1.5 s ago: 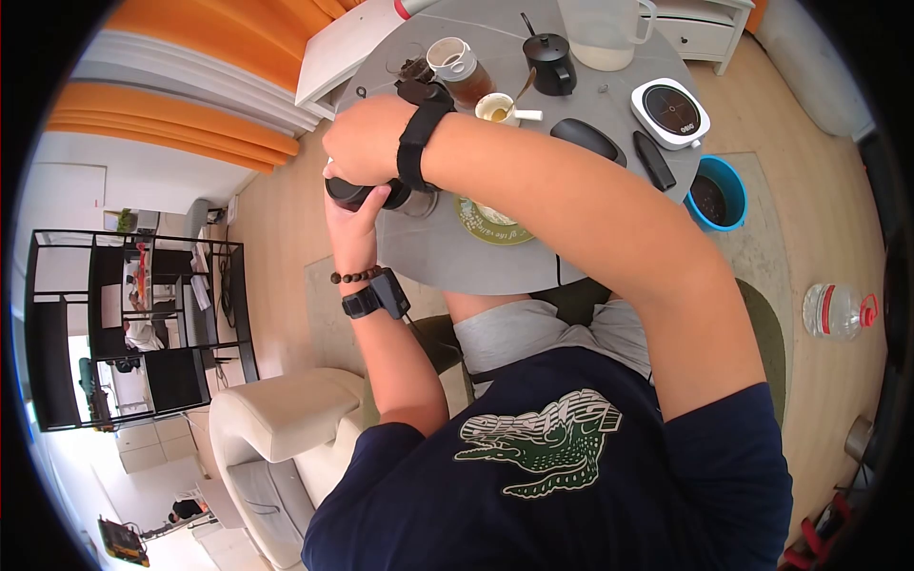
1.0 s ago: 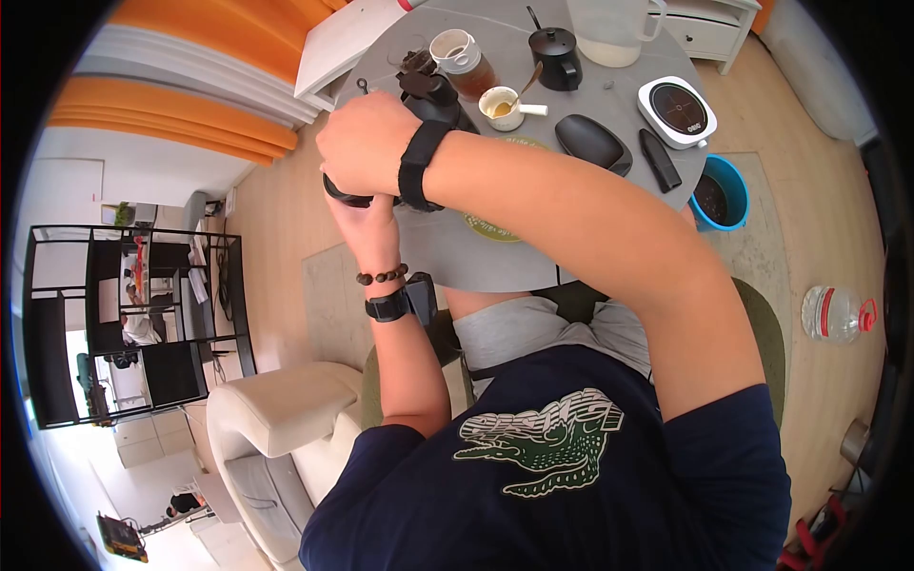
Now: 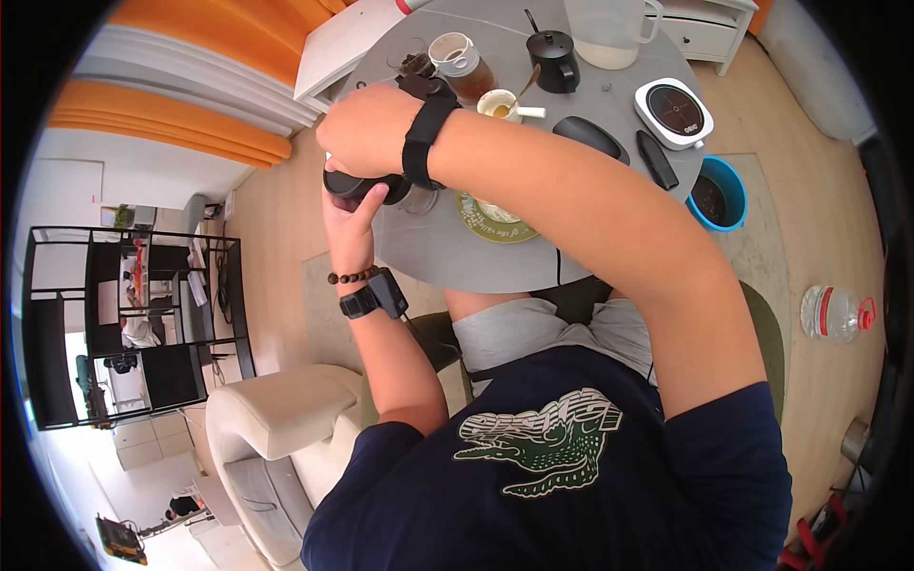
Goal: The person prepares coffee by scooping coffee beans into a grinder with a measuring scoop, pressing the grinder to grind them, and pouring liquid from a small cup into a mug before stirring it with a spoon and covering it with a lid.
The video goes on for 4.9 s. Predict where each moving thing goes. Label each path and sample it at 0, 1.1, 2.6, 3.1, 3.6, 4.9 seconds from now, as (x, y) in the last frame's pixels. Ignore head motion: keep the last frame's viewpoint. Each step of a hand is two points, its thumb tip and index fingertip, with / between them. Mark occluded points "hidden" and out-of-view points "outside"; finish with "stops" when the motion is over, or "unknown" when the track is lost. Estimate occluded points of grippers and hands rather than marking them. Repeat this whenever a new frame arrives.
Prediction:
black manual coffee grinder with glass base: (371, 187) (371, 190) (365, 191) (354, 196) (344, 199) hidden
left hand: (385, 186)/(351, 151) (383, 181)/(340, 156) (384, 180)/(348, 153) (385, 175)/(332, 166) stops
right hand: (338, 166)/(359, 150) (336, 169)/(357, 155) (335, 173)/(358, 158) (333, 171)/(350, 162) stops

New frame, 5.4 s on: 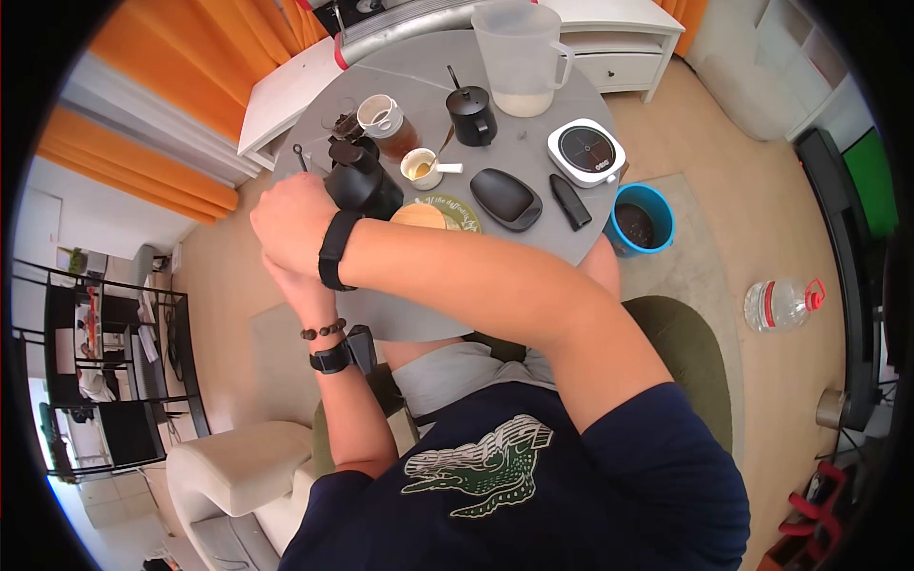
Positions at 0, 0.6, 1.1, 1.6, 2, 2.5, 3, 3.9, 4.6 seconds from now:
black manual coffee grinder with glass base: hidden (281, 255) (311, 235) (303, 236) stops
left hand: (315, 233)/(279, 230) (313, 234)/(274, 230) (299, 240)/(251, 232) (293, 266)/(303, 262) (306, 260)/(307, 256) stops
right hand: (284, 237)/(286, 237) (281, 239)/(287, 234) (295, 158)/(332, 141) (435, 76)/(450, 71) (451, 93)/(465, 85) (461, 93)/(472, 87) (460, 93)/(467, 89) (462, 96)/(465, 91) (466, 101)/(471, 91)

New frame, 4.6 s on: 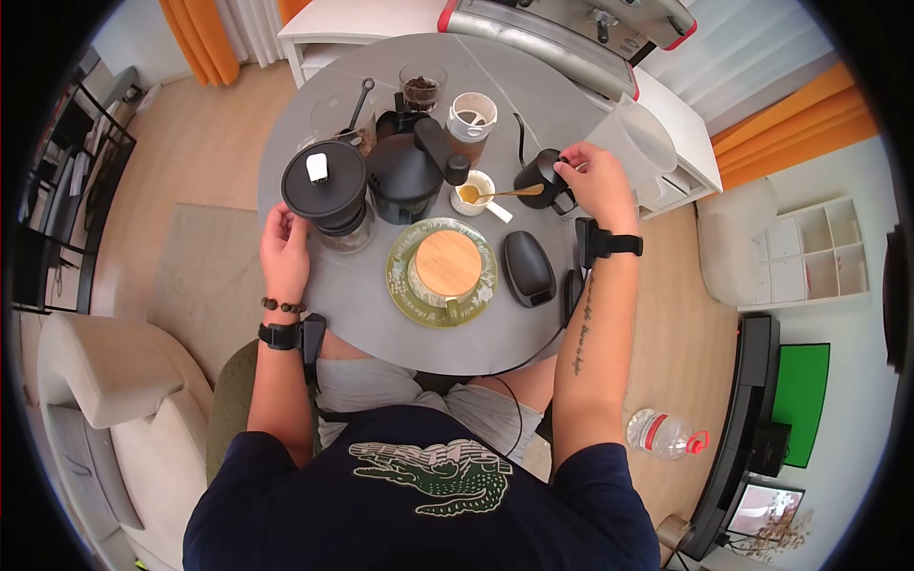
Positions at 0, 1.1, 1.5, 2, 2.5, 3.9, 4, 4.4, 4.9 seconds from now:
translucent plastic pitcher: (634, 150) (634, 150) (634, 150) (634, 150) (634, 150) (620, 158) (621, 158) (644, 156) (686, 204)
right hand: (557, 168)/(565, 160) (557, 163)/(567, 158) (553, 162)/(564, 156) (553, 173)/(563, 169) (676, 171)/(676, 178) (666, 178)/(659, 196) (667, 179)/(660, 197) (704, 188)/(695, 207) (772, 235)/(758, 260)

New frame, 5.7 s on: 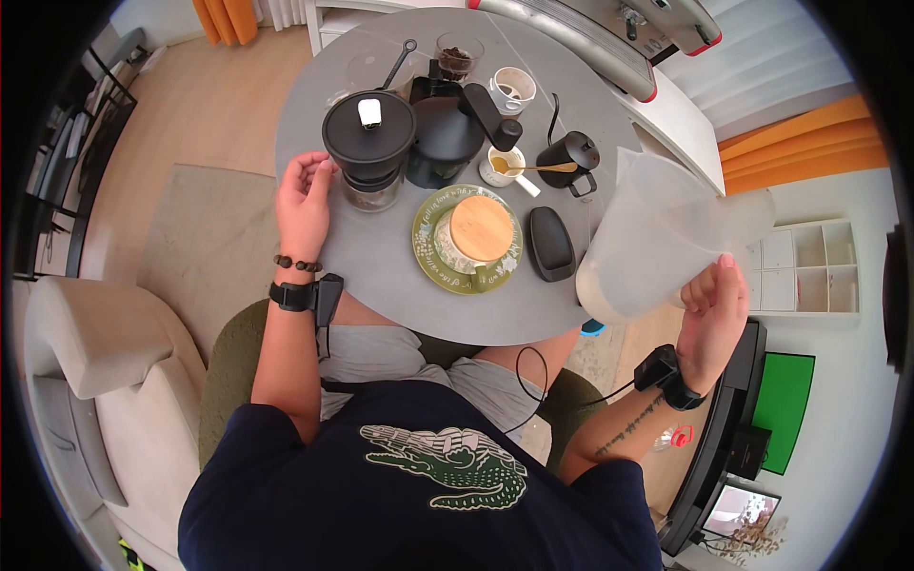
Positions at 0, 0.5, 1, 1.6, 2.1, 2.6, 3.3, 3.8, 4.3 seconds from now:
translucent plastic pitcher: (650, 240) (621, 236) (602, 225) (585, 214) (577, 212) (567, 213) stops
right hand: (729, 254)/(719, 292) (692, 234)/(685, 265) (676, 214)/(669, 246) (659, 198)/(654, 226) (648, 188)/(642, 215) (638, 182)/(635, 221) (632, 176)/(634, 215) unknown

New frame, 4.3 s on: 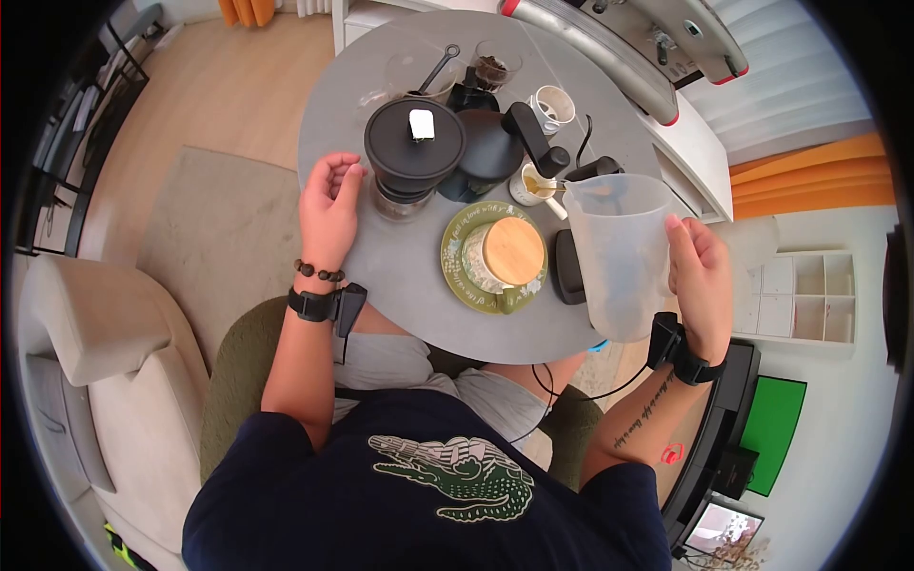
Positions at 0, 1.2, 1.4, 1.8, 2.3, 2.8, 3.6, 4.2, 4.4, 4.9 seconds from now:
translucent plastic pitcher: (620, 253) (623, 250) (621, 248) (625, 237) (645, 224) (734, 248) (675, 170) (675, 172) (688, 178) (704, 192)
left hand: (356, 167)/(356, 158) (354, 166)/(356, 158) (354, 166)/(355, 159) (353, 166)/(355, 156) (355, 163)/(355, 153) (350, 167)/(350, 162) (343, 168)/(348, 161) (343, 164)/(346, 160) (343, 164)/(345, 164) (335, 172)/(340, 167)
right hand: (672, 216)/(667, 252) (674, 216)/(679, 255) (676, 215)/(682, 256) (688, 211)/(687, 253) (715, 237)/(708, 270) (794, 299)/(776, 321) (726, 200)/(718, 207) (722, 204)/(711, 211) (731, 212)/(718, 216) (734, 241)/(740, 236)

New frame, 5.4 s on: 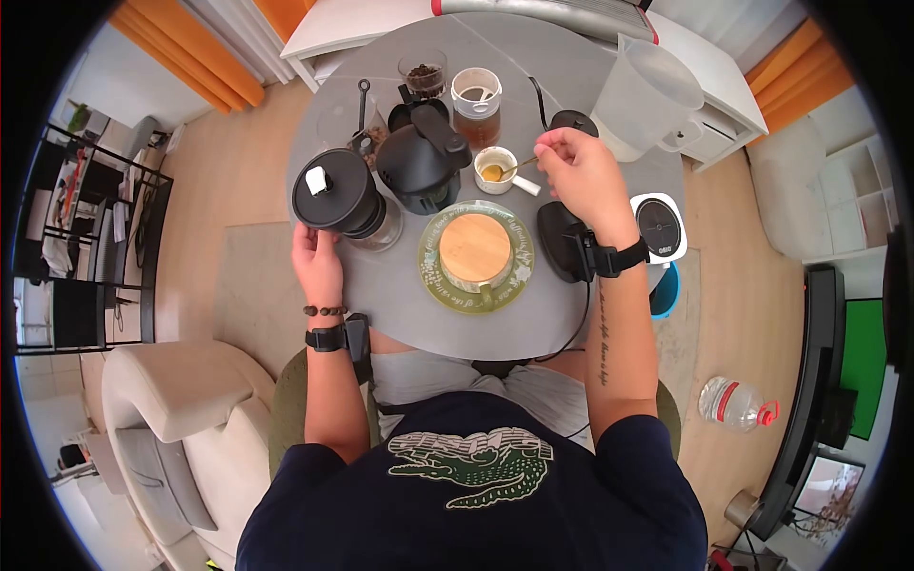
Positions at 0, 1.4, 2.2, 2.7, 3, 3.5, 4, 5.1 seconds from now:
left hand: (326, 222)/(326, 212) (330, 219)/(332, 210) (330, 217)/(332, 209) (333, 214)/(335, 211) (333, 214)/(334, 210) (336, 225)/(323, 198) (389, 215)/(356, 186) (383, 225)/(367, 204)
right hand: (539, 150)/(541, 149) (532, 136)/(529, 135) (537, 146)/(535, 143) (540, 147)/(536, 145) (536, 142)/(535, 142) (546, 145)/(558, 135) (335, 171)/(366, 151) (327, 185)/(343, 173)

